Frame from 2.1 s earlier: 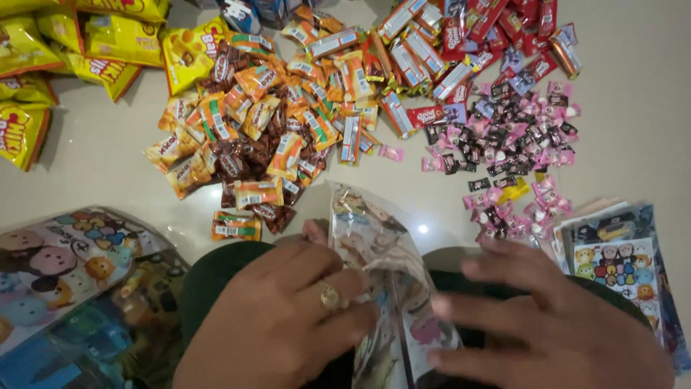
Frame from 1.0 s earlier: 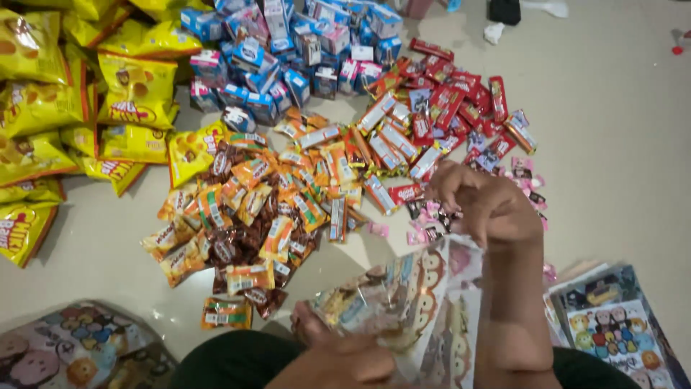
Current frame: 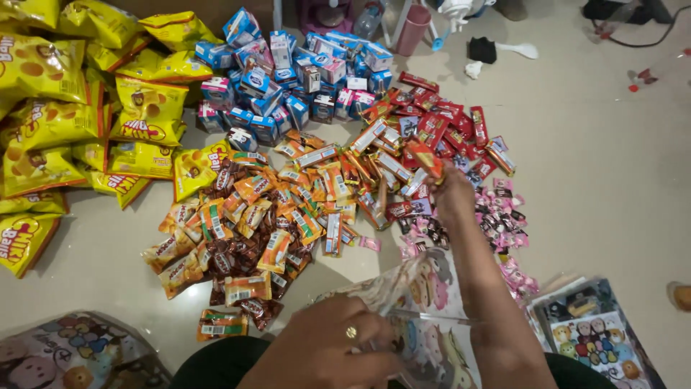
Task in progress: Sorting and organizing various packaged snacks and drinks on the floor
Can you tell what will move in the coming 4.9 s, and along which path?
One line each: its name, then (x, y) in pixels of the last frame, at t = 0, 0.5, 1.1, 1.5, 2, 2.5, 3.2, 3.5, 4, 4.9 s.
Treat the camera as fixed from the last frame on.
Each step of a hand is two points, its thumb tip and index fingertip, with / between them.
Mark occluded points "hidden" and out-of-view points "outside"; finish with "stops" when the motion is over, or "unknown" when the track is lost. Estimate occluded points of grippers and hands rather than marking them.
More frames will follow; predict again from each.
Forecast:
clear cartoon-print gift bag: (416, 319) (423, 340) (413, 330) (386, 301) (401, 318) (394, 366) (392, 388) (407, 384) outside (408, 283)
orange and gold wafer bar: (425, 160) (475, 330) hidden hidden hidden hidden hidden hidden hidden hidden
left hand: (397, 368)/(401, 361) (374, 360)/(383, 366) outside/(391, 385) (368, 344)/(387, 340) (376, 370)/(388, 359) (344, 387)/outside outside outside outside (389, 341)/(358, 299)
right hand: (450, 167)/(437, 163) (525, 355)/(541, 322) (451, 184)/(447, 183) (312, 242)/(294, 216) (318, 204)/(321, 204) unknown

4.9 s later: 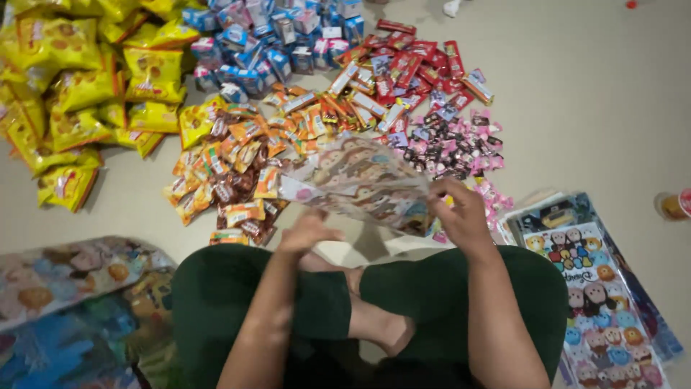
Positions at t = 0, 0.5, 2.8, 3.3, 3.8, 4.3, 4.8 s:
clear cartoon-print gift bag: (362, 184) (389, 149) outside hidden hidden hidden hidden
Disney Tsum Tsum gift bag: (592, 303) (592, 303) (592, 303) (592, 303) (608, 332) (633, 320) (486, 202)
left hand: (352, 236)/(332, 213) (346, 177)/(347, 169) outside (225, 212)/(234, 207) (217, 219)/(228, 202) (239, 232)/(241, 219) (335, 213)/(346, 203)
right hand: (428, 197)/(429, 199) (435, 161)/(437, 150) unknown

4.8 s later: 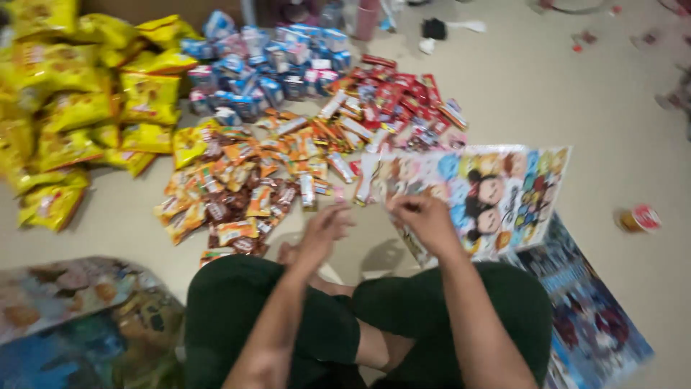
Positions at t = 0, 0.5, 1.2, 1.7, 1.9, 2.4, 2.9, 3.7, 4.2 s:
Disney Tsum Tsum gift bag: (475, 200) (392, 227) (373, 227) (351, 241) (291, 215) (355, 181) (437, 176) (319, 192) (325, 197)
left hand: (339, 215)/(349, 206) (342, 230)/(348, 226) (349, 237)/(351, 219) (302, 277)/(305, 228) (236, 265)/(230, 195) (300, 219)/(299, 180) (393, 169)/(411, 139) (290, 201)/(282, 162) (301, 205)/(290, 182)
right hand: (393, 211)/(391, 204) (362, 230)/(368, 238) (379, 226)/(388, 231) (342, 234)/(363, 236) (266, 199)/(291, 205) (371, 188)/(388, 190) (480, 167)/(492, 172) (318, 142)/(303, 138) (337, 89)/(343, 67)

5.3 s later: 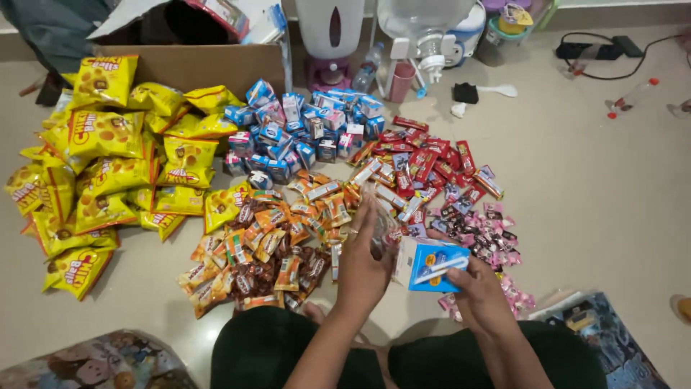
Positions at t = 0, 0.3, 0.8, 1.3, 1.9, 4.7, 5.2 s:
Disney Tsum Tsum gift bag: (378, 221) (388, 214) (390, 212) (385, 219) (391, 239) (418, 234) (412, 247)
small blue milk carton: (434, 266) (414, 287) (415, 252) (414, 258) (405, 262) hidden hidden
yellow Chiki Balls bag: (106, 133) (106, 133) (106, 133) (106, 133) (106, 133) (202, 199) (367, 156)
left hand: (391, 246)/(372, 197) (398, 260)/(374, 220) (392, 277)/(387, 218) (402, 284)/(402, 229) (394, 279)/(391, 240) (222, 216)/(226, 226) (369, 226)/(370, 213)
right hand: (446, 272)/(431, 240) (424, 292)/(419, 283) (416, 272)/(437, 248) (411, 272)/(421, 246) (414, 262)/(422, 237) (406, 267)/(411, 262) (514, 243)/(533, 213)

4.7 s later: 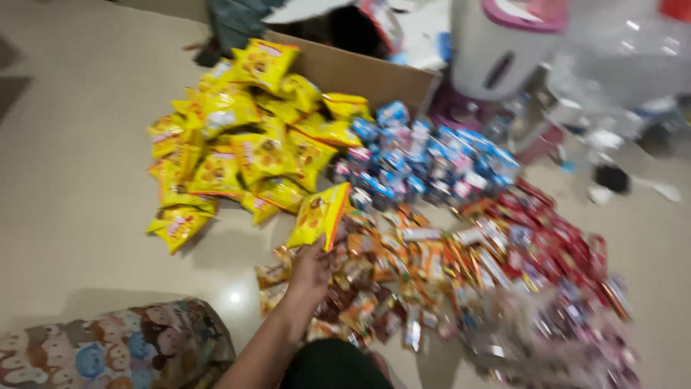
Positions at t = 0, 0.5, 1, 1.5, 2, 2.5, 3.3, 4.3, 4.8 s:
Disney Tsum Tsum gift bag: (524, 335) outside (593, 388) (561, 385) (528, 349) (533, 376) outside outside outside
yellow Chiki Balls bag: (321, 216) (634, 318) outside outside outside outside outside outside outside
left hand: (325, 234)/(324, 243) (531, 352)/(535, 335) outside/(630, 388) (548, 324)/(567, 343) (505, 313)/(509, 305) (506, 344)/(515, 306) (523, 387)/(561, 360) outside outside
right hand: (496, 365)/(506, 364) outside outside outside outside outside outside outside (483, 351)/(476, 359)

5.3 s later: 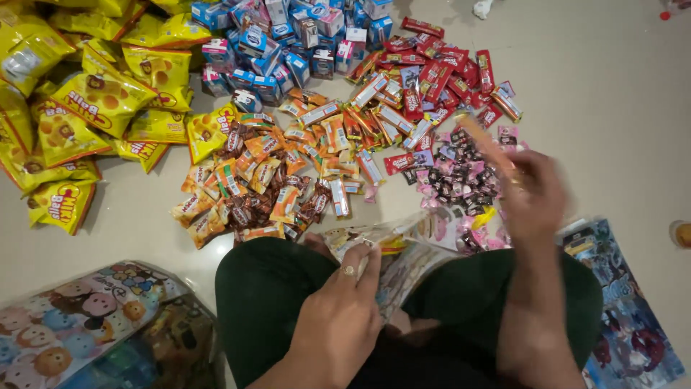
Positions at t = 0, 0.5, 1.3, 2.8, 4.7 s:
Disney Tsum Tsum gift bag: (399, 254) (398, 244) (419, 249) (403, 235) (329, 214)
orange and gold wafer bar: (488, 146) (436, 267) hidden hidden hidden
left hand: (370, 310)/(377, 250) (381, 310)/(378, 239) (382, 245)/(380, 211) (376, 268)/(373, 224) (348, 189)/(358, 206)
right hand: (502, 172)/(511, 156) (453, 288)/(473, 258) (473, 215)/(482, 186) (463, 247)/(470, 221) (295, 155)/(302, 132)

